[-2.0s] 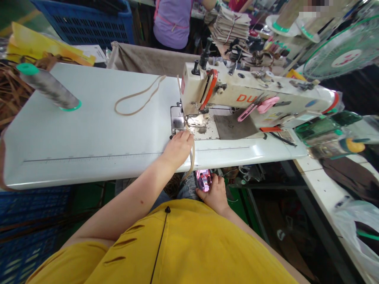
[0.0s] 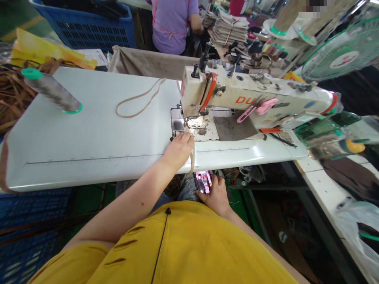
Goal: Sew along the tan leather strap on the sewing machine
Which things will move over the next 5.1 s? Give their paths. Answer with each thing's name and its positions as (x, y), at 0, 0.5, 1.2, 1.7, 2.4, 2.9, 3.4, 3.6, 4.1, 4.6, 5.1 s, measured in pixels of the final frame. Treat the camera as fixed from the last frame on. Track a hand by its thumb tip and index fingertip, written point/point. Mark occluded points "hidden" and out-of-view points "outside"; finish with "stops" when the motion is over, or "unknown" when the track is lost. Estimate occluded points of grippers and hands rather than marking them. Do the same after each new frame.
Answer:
right hand: (198, 190)/(210, 173) (201, 188)/(210, 175) (211, 187)/(210, 177) (211, 181)/(211, 176) (211, 181)/(211, 177) (211, 182)/(211, 176) (209, 185)/(211, 177) (208, 185)/(211, 177) (210, 185)/(211, 176) (210, 188)/(211, 177) (215, 203)/(211, 177)

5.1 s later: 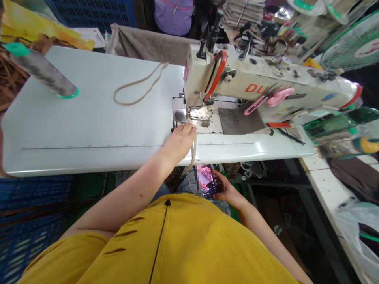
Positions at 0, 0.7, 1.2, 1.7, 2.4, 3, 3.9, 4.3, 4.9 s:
right hand: (214, 196)/(212, 171) (213, 195)/(212, 170) (213, 193)/(212, 170) (212, 189)/(212, 170) (209, 181)/(211, 170) (210, 174)/(211, 170) (210, 180)/(212, 170) stops

